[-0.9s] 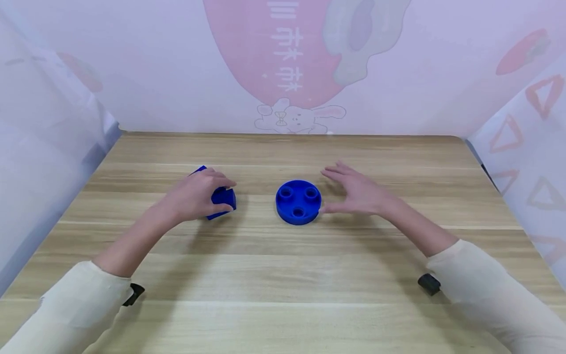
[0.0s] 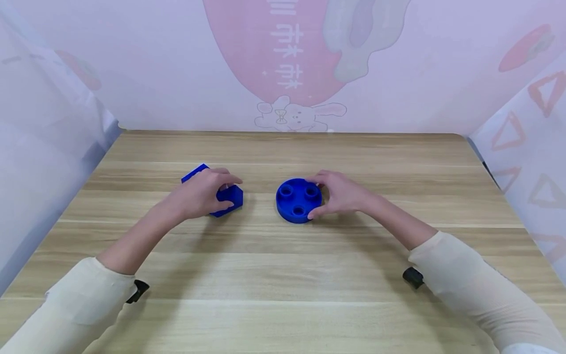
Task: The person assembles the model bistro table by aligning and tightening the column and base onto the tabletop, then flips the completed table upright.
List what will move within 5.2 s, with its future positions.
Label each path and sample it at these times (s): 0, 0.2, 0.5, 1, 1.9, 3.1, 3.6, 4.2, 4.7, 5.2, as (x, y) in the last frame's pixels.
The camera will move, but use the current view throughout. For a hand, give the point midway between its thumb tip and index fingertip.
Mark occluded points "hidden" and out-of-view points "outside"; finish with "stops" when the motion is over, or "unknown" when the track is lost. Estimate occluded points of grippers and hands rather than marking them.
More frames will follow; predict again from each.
blue square leg with threaded tip: (226, 201) (233, 197) (244, 191) (258, 189) (286, 187) (302, 192) (304, 194) (306, 200) (307, 198) (300, 203)
left hand: (227, 194) (232, 191) (238, 186) (247, 184) (274, 183) (292, 187) (295, 188) (299, 199) (298, 195) (292, 199)

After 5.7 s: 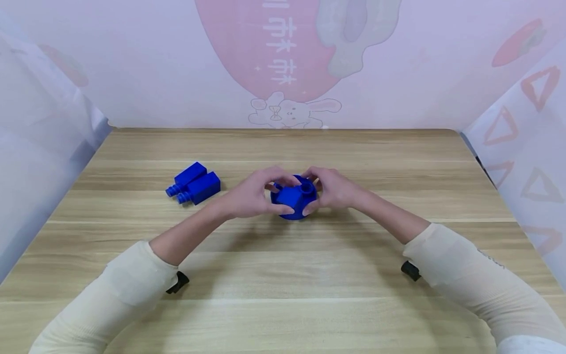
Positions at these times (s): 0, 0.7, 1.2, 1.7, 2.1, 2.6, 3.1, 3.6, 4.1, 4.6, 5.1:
left hand: (285, 197) (280, 194) (278, 189) (276, 188) (279, 184) (281, 183) (285, 183) (285, 185) (286, 185) (293, 197) (292, 199)

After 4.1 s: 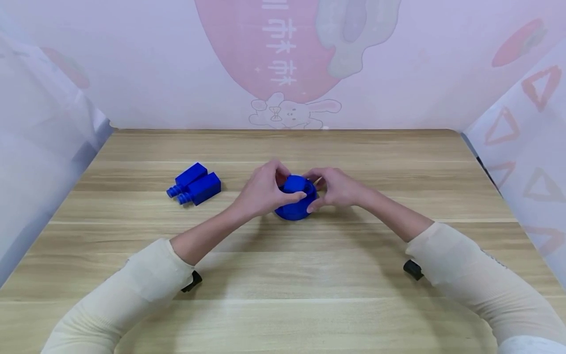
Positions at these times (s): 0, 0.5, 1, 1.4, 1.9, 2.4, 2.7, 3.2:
blue square leg with threaded tip: (295, 191) (301, 199) (299, 200) (294, 203) stops
left hand: (286, 185) (293, 197) (292, 199) (287, 201) (287, 201) (286, 202) (286, 201) (272, 190)

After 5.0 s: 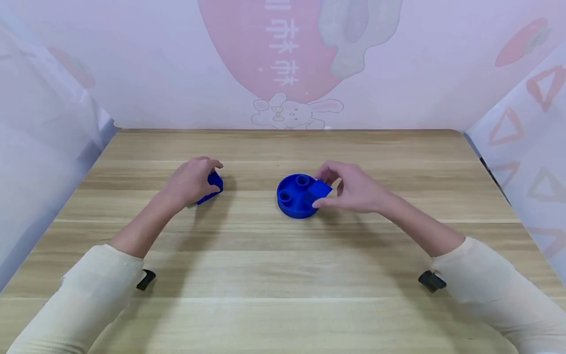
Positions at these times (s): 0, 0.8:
blue square leg with threaded tip: (210, 187) (241, 181)
left hand: (211, 177) (236, 172)
right hand: (305, 193) (313, 183)

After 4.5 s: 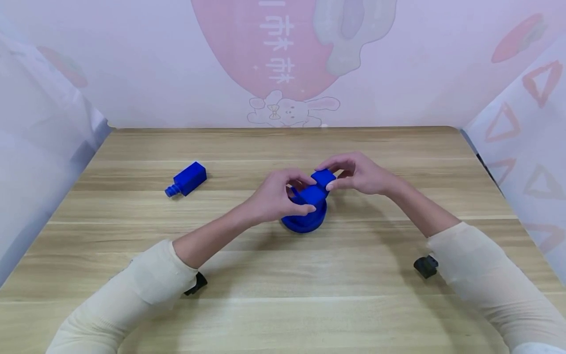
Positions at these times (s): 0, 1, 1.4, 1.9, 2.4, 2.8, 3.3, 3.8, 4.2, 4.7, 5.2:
blue square leg with threaded tip: (312, 203) (312, 211) (311, 212) (306, 212) (300, 215) (301, 211) (299, 207) (299, 206) (303, 207) (307, 203) (312, 206)
left hand: (304, 196) (306, 211) (304, 211) (296, 208) (294, 212) (292, 209) (295, 204) (291, 199) (299, 199) (298, 197) (304, 201)

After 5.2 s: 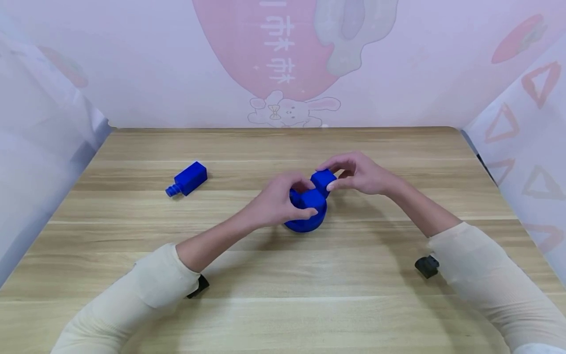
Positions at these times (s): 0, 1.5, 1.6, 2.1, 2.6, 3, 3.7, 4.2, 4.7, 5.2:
left hand: (305, 200) (297, 214) (297, 215) (297, 214) (297, 213) (296, 212) (296, 212) (286, 205) (260, 191) (227, 172)
right hand: (312, 180) (312, 180) (312, 180) (308, 181) (309, 181) (309, 180) (310, 180) (309, 178) (302, 180) (292, 201)

